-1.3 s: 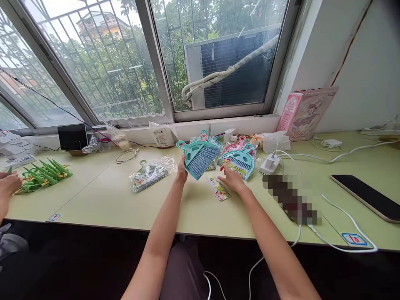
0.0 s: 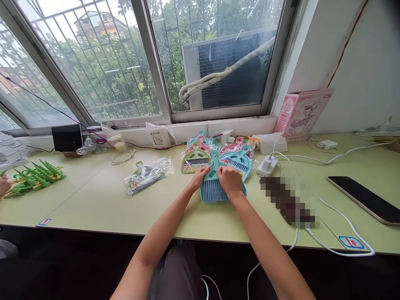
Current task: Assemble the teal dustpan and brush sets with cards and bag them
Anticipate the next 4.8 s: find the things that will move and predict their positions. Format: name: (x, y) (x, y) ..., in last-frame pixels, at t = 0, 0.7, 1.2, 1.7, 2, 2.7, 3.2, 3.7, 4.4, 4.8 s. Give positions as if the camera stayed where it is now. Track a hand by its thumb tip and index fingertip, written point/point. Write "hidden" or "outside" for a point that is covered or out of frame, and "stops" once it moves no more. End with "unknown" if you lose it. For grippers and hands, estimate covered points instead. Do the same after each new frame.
teal dustpan: (216, 185) (209, 172) (195, 178) (194, 181) (194, 180) (191, 163) (213, 174) (216, 177) (215, 177) (198, 159)
teal brush with blue bristles: (214, 182) (228, 178) (225, 179) (228, 180) (227, 180) (226, 167) (214, 172) (214, 175) (214, 175) (196, 157)
left hand: (213, 166)/(207, 176) (201, 160)/(201, 167) (191, 166)/(190, 169) (188, 163)/(184, 163) (187, 168)/(185, 169) (176, 154)/(178, 154) (207, 163)/(210, 162) (213, 167)/(215, 167) (214, 168)/(212, 172) (188, 157)/(188, 158)
right hand: (222, 167)/(222, 173) (230, 162)/(228, 174) (233, 165)/(232, 171) (234, 167)/(235, 167) (236, 170)/(236, 172) (236, 156)/(234, 156) (224, 162)/(222, 162) (222, 164)/(223, 158) (221, 161)/(222, 164) unknown

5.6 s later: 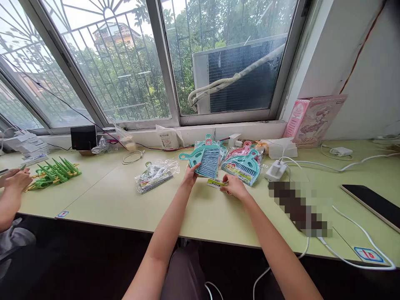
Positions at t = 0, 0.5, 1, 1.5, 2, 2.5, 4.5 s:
teal dustpan: (205, 159) (202, 158) (211, 159) (217, 164) (218, 164) (220, 164) hidden
teal brush with blue bristles: (203, 158) (200, 158) (208, 158) (214, 162) (215, 162) (217, 163) hidden
colorful printed card: (216, 183) (221, 183) (224, 172) (229, 169) (229, 169) (230, 170) hidden
clear plastic bag: (161, 172) (161, 172) (161, 172) (161, 172) (161, 172) (161, 172) (204, 173)
left hand: (201, 162)/(198, 160) (200, 163)/(195, 159) (208, 165)/(204, 163) (220, 175)/(216, 165) (220, 175)/(215, 164) (220, 173)/(217, 165) (195, 163)/(195, 169)
right hand: (221, 188)/(222, 183) (220, 180)/(219, 181) (227, 169)/(231, 173) (231, 166)/(233, 170) (231, 165)/(238, 163) (228, 169)/(229, 167) unknown

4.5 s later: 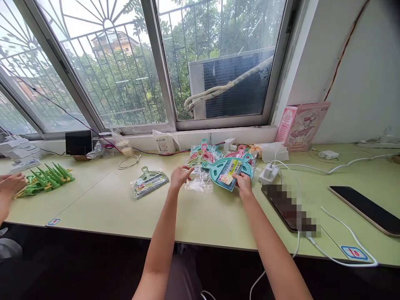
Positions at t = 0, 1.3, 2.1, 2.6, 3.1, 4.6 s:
teal brush with blue bristles: hidden hidden (214, 171) (218, 163) (214, 168) hidden
colorful printed card: hidden hidden (221, 172) (227, 167) (224, 171) hidden
clear plastic bag: (199, 178) (196, 161) (195, 162) (194, 150) (190, 166) (189, 166)
left hand: (191, 168)/(190, 173) (191, 170)/(192, 168) (187, 167)/(189, 167) (188, 164)/(191, 162) (180, 169)/(180, 165) (190, 176)/(195, 169)

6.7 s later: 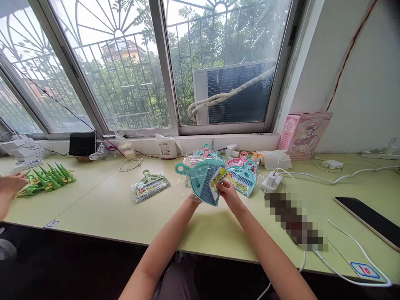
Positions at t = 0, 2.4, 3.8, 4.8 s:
teal dustpan: (206, 181) (214, 175) (224, 173) (207, 174)
teal brush with blue bristles: (204, 179) (212, 172) (223, 170) (207, 171)
colorful printed card: (217, 182) (220, 182) (229, 181) (209, 180)
clear plastic bag: hidden (212, 173) (224, 174) (207, 178)
right hand: (216, 183)/(215, 180) (223, 179)/(224, 178) (237, 178)/(235, 177) (232, 181)/(227, 175)

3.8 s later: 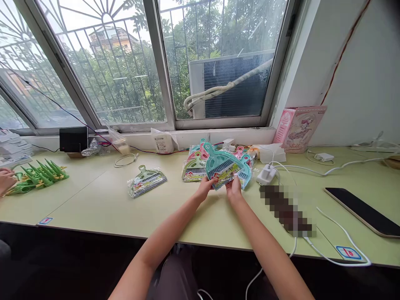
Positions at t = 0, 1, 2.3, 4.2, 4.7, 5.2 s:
teal dustpan: (221, 167) (204, 168) (215, 169) (218, 162) (215, 162) (219, 163)
teal brush with blue bristles: (219, 164) (203, 165) (214, 166) (218, 159) (215, 160) (219, 161)
colorful printed card: (225, 175) (205, 174) (216, 177) (217, 173) stops
clear plastic bag: (221, 168) (203, 172) (214, 171) (218, 164) (215, 165) (218, 166)
left hand: (220, 179)/(219, 176) (196, 174)/(197, 172) (207, 178)/(206, 176) (209, 170)/(208, 168) (203, 167)/(204, 169) unknown
right hand: (233, 172)/(231, 171) (228, 175)/(223, 169) (230, 170)/(227, 170) unknown

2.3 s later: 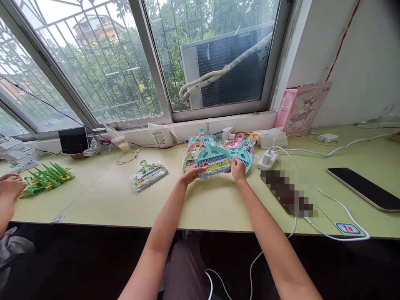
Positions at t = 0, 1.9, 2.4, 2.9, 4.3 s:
teal brush with blue bristles: (213, 156) (217, 149) (214, 149) (218, 150) (217, 152)
left hand: (207, 168)/(206, 166) (208, 160)/(207, 158) (202, 158)/(203, 159) unknown

